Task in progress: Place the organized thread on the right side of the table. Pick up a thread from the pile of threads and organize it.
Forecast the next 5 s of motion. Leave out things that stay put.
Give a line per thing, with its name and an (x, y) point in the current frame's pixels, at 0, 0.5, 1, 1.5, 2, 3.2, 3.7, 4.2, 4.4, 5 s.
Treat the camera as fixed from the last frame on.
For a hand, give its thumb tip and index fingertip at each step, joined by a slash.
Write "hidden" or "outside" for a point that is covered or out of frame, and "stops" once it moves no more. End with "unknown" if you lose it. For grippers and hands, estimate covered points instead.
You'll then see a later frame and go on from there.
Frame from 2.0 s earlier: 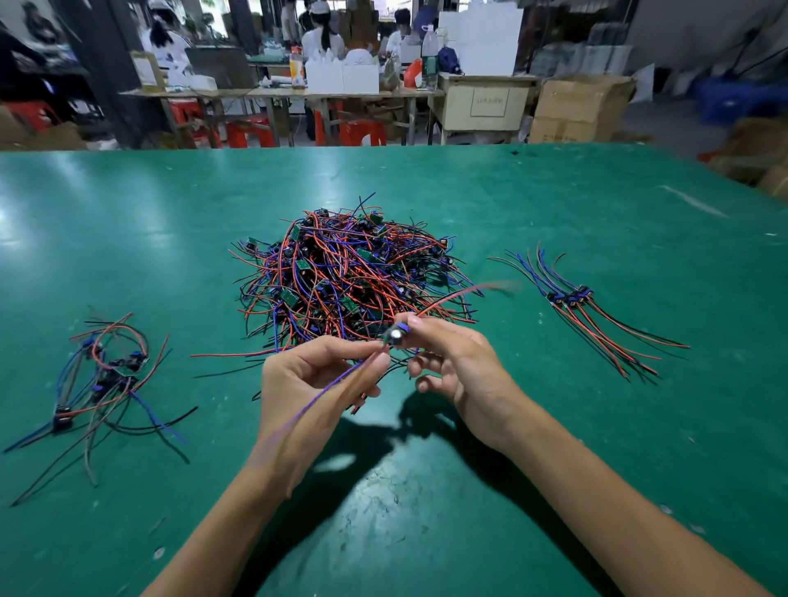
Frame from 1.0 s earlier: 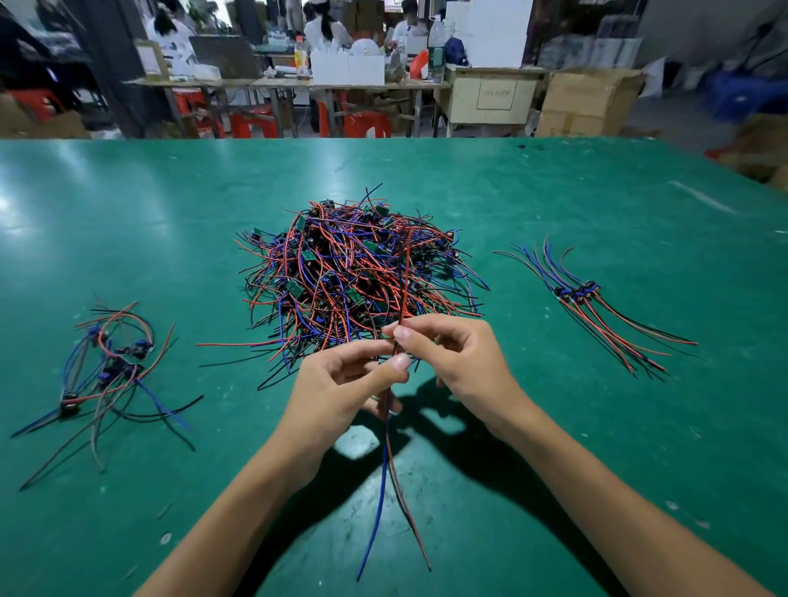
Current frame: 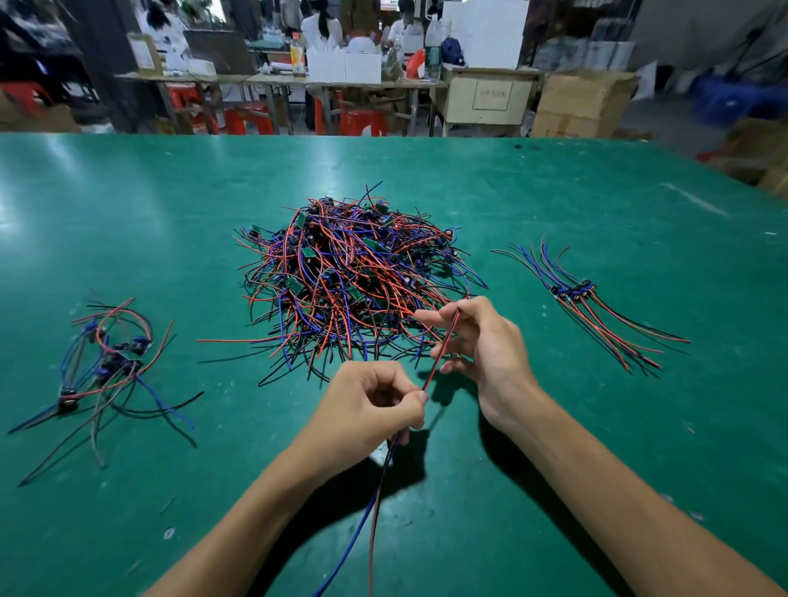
wire harness with small circuit board: (401, 418) (401, 414) (408, 352) (415, 330) (452, 317) (558, 291) (560, 291) hidden hidden hidden
wire harness with small circuit board: hidden hidden hidden hidden hidden hidden hidden (413, 317) (398, 322) (377, 350)
left hand: (428, 395)/(422, 413) (424, 393)/(415, 408) (389, 350)/(415, 348) (381, 345)/(393, 334) (392, 353)/(402, 351) (368, 346)/(384, 344) (372, 354)/(386, 354) (375, 357)/(387, 342) (385, 357)/(383, 306) (368, 337)/(374, 335)
right hand: (454, 307)/(440, 314) (464, 302)/(441, 314) (446, 287)/(429, 297) (468, 278)/(453, 269) (494, 264)/(488, 270) (581, 293)/(578, 294) (455, 306)/(459, 289) (459, 294)/(454, 299) (446, 308)/(441, 312) (461, 298)/(410, 308)

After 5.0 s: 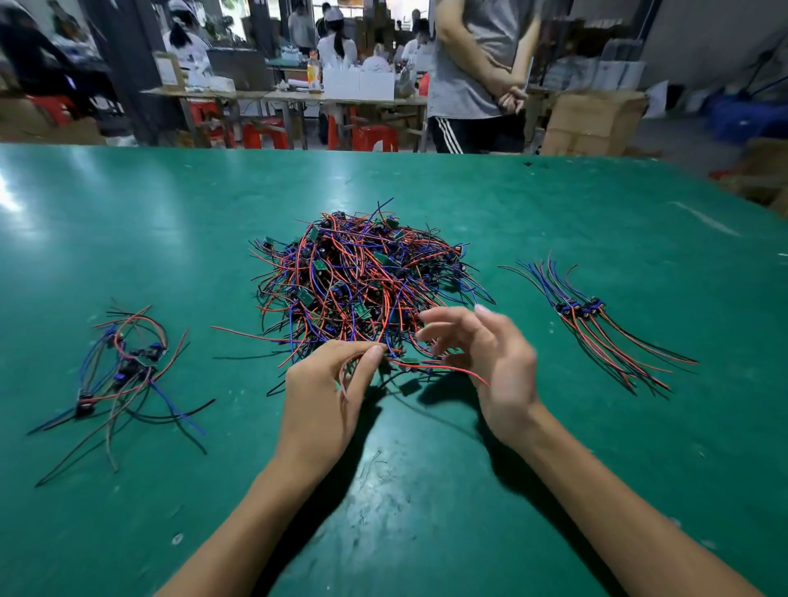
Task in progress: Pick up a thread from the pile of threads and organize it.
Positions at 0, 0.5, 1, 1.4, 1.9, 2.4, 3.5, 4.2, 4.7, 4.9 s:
wire harness with small circuit board: (385, 363) (394, 345) (409, 342) (399, 366) (388, 378) (384, 373) (393, 369) stops
left hand: (376, 350)/(382, 349) (381, 348)/(383, 347) (408, 364)/(411, 369) (392, 356)/(394, 350) (371, 330)/(373, 349) (379, 342)/(370, 348) (383, 341)/(359, 366) (386, 353)/(376, 339) (377, 342)/(367, 338) (383, 348)/(369, 337)
right hand: (468, 314)/(419, 322) (415, 348)/(409, 340) (418, 336)/(395, 337) (401, 362)/(385, 358) (395, 379)/(386, 376) (375, 374)/(381, 378) (383, 374)/(387, 367) (387, 370)/(385, 379) (389, 370)/(381, 370) (385, 366)/(374, 377)

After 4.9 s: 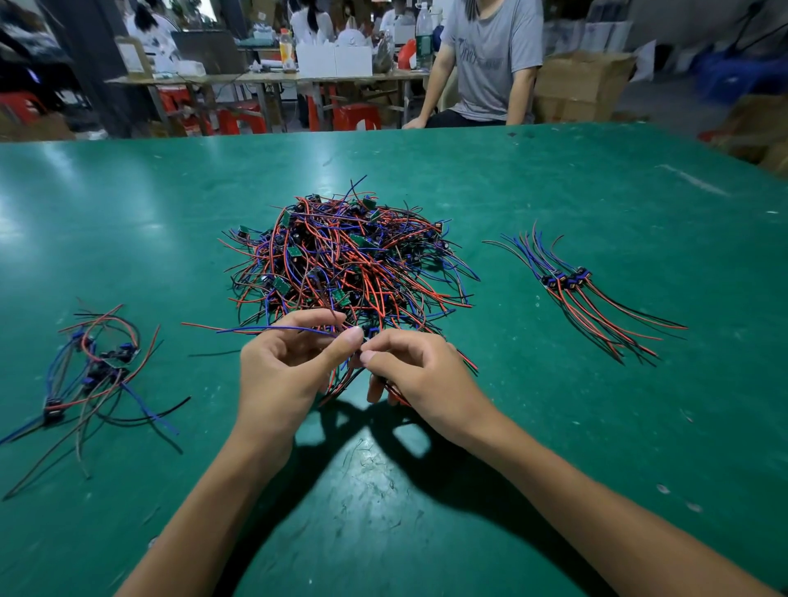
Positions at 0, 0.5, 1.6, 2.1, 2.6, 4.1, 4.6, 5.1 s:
wire harness with small circuit board: (367, 351) (367, 352) (362, 359) (368, 355) (380, 355) (391, 360) (389, 380) (408, 343)
left hand: (357, 333)/(344, 322) (344, 322)/(354, 313) (354, 330)/(344, 324) (354, 332)/(353, 336) (365, 333)/(384, 330) (367, 336)/(383, 330) (291, 304)/(310, 303) (414, 379)/(415, 356)
right hand: (361, 352)/(351, 363) (369, 348)/(361, 361) (359, 361)/(357, 369) (358, 354)/(349, 377) (370, 341)/(361, 370) (375, 341)/(364, 351) (356, 360)/(365, 384) (402, 308)/(379, 318)

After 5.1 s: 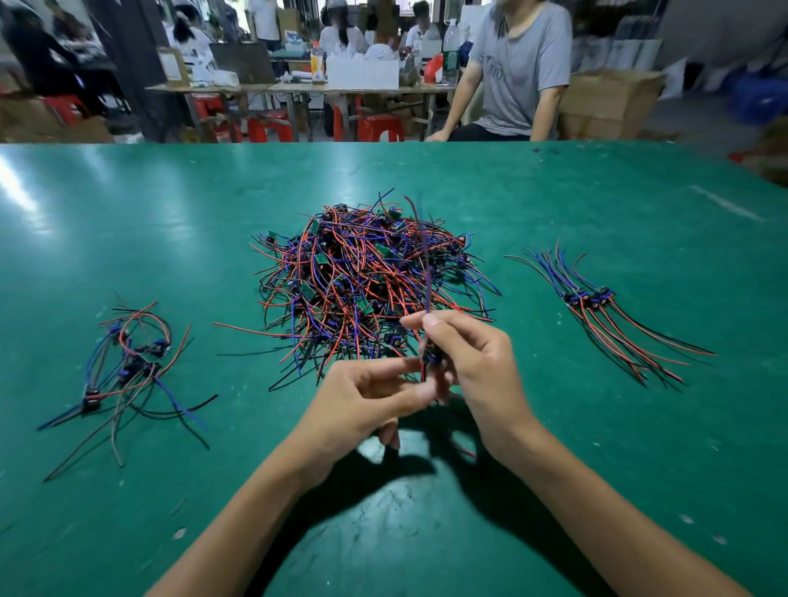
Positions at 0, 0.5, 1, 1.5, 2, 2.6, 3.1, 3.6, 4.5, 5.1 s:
wire harness with small circuit board: (432, 354) (429, 359) (400, 382) (388, 366) (376, 356) (366, 353) (411, 321) (426, 350) stops
left hand: (437, 390)/(438, 368) (418, 368)/(429, 380) (394, 350)/(402, 342) (361, 323)/(365, 325) (349, 316)/(348, 316) (352, 321)/(352, 319) (387, 332)/(371, 339) (381, 342)/(396, 330) (423, 382)/(422, 372) (400, 345)/(417, 362)
right hand: (427, 320)/(405, 328) (425, 327)/(407, 337) (396, 350)/(387, 371) (389, 369)/(375, 355) (399, 374)/(400, 343) (369, 368)/(389, 350) (426, 312)/(424, 338) (435, 330)/(440, 353) (418, 321)/(430, 347) (421, 324)/(418, 341)

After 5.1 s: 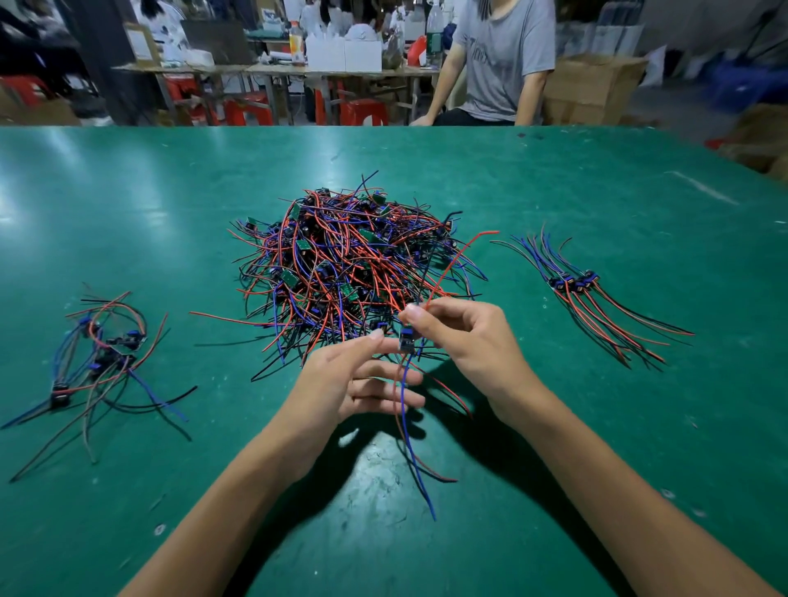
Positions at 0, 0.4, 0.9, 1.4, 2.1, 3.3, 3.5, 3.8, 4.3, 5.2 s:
wire harness with small circuit board: (408, 338) (390, 365) (378, 388) (405, 422) (387, 397) (410, 329) (412, 329) (414, 323) (405, 313) (455, 307)
left hand: (386, 331)/(403, 347) (395, 345)/(409, 349) (389, 352)/(406, 359) (422, 383)/(425, 409) (394, 356)/(403, 388) (392, 356)/(393, 325) (392, 354)/(397, 327) (388, 350)/(391, 319) (368, 333)/(374, 323) (381, 345)/(387, 330)
right hand: (407, 309)/(405, 326) (398, 324)/(376, 332) (391, 337)/(360, 350) (458, 304)/(431, 307) (401, 327)/(378, 344) (437, 299)/(425, 289) (437, 296)/(428, 285) (443, 288)/(452, 273) (444, 293)/(436, 270) (481, 274)/(479, 269)

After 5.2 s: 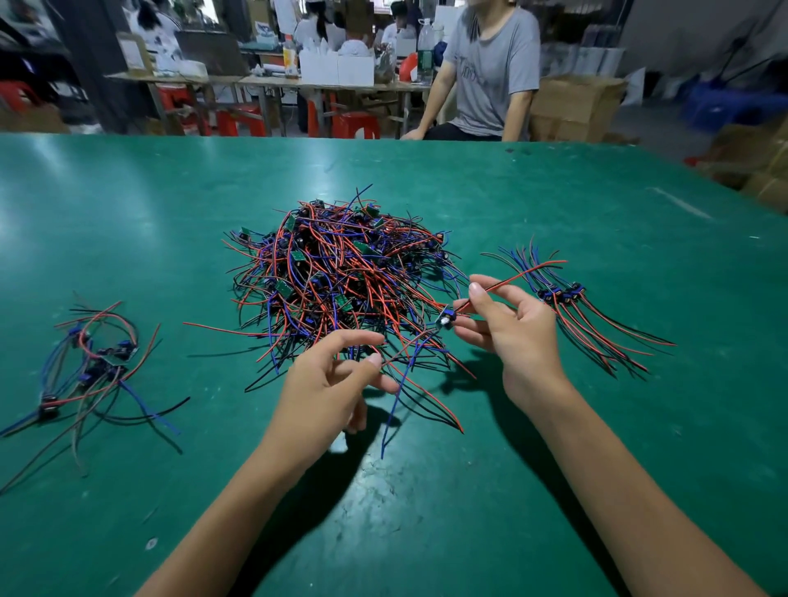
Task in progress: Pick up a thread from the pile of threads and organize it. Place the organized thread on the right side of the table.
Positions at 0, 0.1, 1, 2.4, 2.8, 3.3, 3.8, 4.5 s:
wire harness with small circuit board: (447, 318) (458, 307) (562, 192) (560, 279) hidden hidden hidden hidden
wire harness with small circuit board: hidden hidden hidden (373, 340) (376, 317) (390, 332) (396, 326) (390, 326)
left hand: (375, 355)/(381, 340) (373, 353)/(381, 340) (359, 356)/(376, 349) (333, 351)/(346, 334) (362, 352)/(364, 320) (376, 348)/(378, 336) (359, 338)/(362, 326) (352, 347)/(350, 346)
right hand: (472, 285)/(470, 281) (486, 278)/(486, 277) (598, 203)/(577, 224) (379, 339)/(396, 334) (406, 318)/(403, 318) (423, 323)/(415, 329) (432, 315)/(421, 316) (428, 316)/(423, 313)

